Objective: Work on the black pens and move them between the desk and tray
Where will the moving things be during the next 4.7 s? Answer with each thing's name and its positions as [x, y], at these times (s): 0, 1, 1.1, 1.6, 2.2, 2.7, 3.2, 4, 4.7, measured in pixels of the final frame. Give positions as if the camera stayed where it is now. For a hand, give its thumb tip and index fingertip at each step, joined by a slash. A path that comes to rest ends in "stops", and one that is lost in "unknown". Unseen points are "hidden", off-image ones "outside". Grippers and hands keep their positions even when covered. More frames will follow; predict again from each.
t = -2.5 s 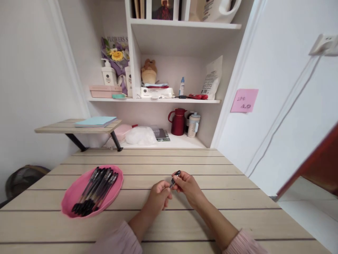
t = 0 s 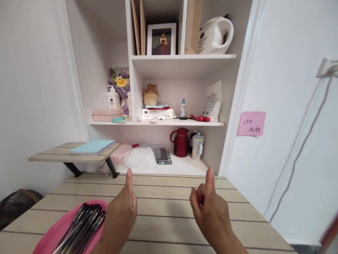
pink oval tray: [72, 231] [72, 231] [72, 231] [72, 231] [88, 237] [121, 224] [126, 214] stops
left hand: [130, 193]/[128, 172] [131, 194]/[128, 169] [132, 200]/[131, 179] outside/[28, 250] [64, 245]/[79, 229] [105, 210]/[112, 206] [117, 196]/[115, 200] [147, 212]/[150, 230] unknown
right hand: [195, 192]/[210, 174] [192, 194]/[200, 173] [184, 205]/[183, 189] outside outside outside outside [199, 225]/[197, 243] [217, 186]/[205, 204]

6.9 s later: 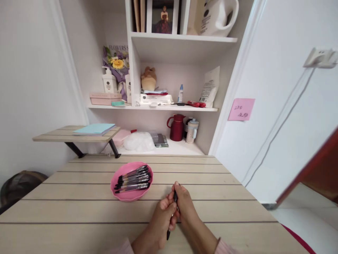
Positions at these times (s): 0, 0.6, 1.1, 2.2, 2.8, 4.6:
black pen: [172, 214] [171, 211] [168, 212] [168, 211] [169, 204] [215, 175]
clear and black pen cap: [175, 195] [187, 182] [180, 185] [181, 185] [181, 187] [219, 164]
left hand: [179, 202]/[179, 199] [177, 203]/[178, 200] [173, 196]/[174, 202] [173, 196]/[173, 201] [167, 193]/[168, 193] unknown
right hand: [175, 181]/[172, 190] [182, 179]/[183, 180] [174, 184]/[173, 189] [175, 182]/[172, 187] [170, 189]/[174, 193] [214, 167]/[217, 170]

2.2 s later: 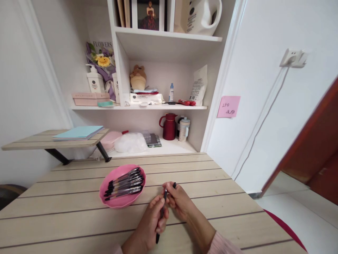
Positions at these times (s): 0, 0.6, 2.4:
black pen: [161, 214] [162, 207] [208, 172]
clear and black pen cap: [174, 186] [174, 188] [210, 160]
left hand: [166, 198]/[167, 203] [160, 196]/[161, 195] unknown
right hand: [168, 183]/[165, 189] [163, 192]/[167, 195] [206, 164]/[209, 167]

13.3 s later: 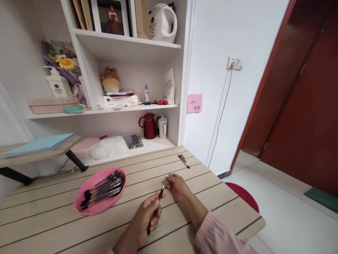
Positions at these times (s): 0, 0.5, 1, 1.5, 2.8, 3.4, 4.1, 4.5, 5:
clear and black pen cap: [167, 179] [191, 183] [191, 183] hidden [176, 162] [175, 160] stops
right hand: [166, 175]/[170, 176] [192, 186]/[194, 184] [194, 188]/[192, 187] [182, 167]/[182, 167] [171, 154]/[172, 152] [179, 163]/[179, 160] [180, 163]/[181, 161] unknown

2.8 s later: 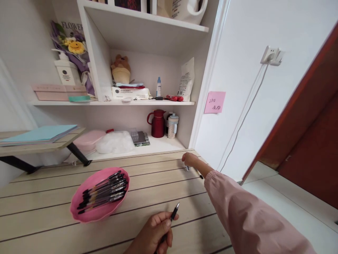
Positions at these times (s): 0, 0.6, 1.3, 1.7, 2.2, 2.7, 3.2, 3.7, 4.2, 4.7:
black pen: [167, 229] [167, 229] [167, 231] [166, 232] [160, 230] [160, 230] [159, 230] [159, 228] stops
left hand: [171, 219]/[177, 217] [172, 219]/[177, 218] [172, 221]/[176, 218] [170, 220]/[175, 217] [168, 214]/[169, 210] stops
right hand: [181, 157]/[182, 155] [190, 169]/[190, 166] [192, 169]/[192, 167] unknown

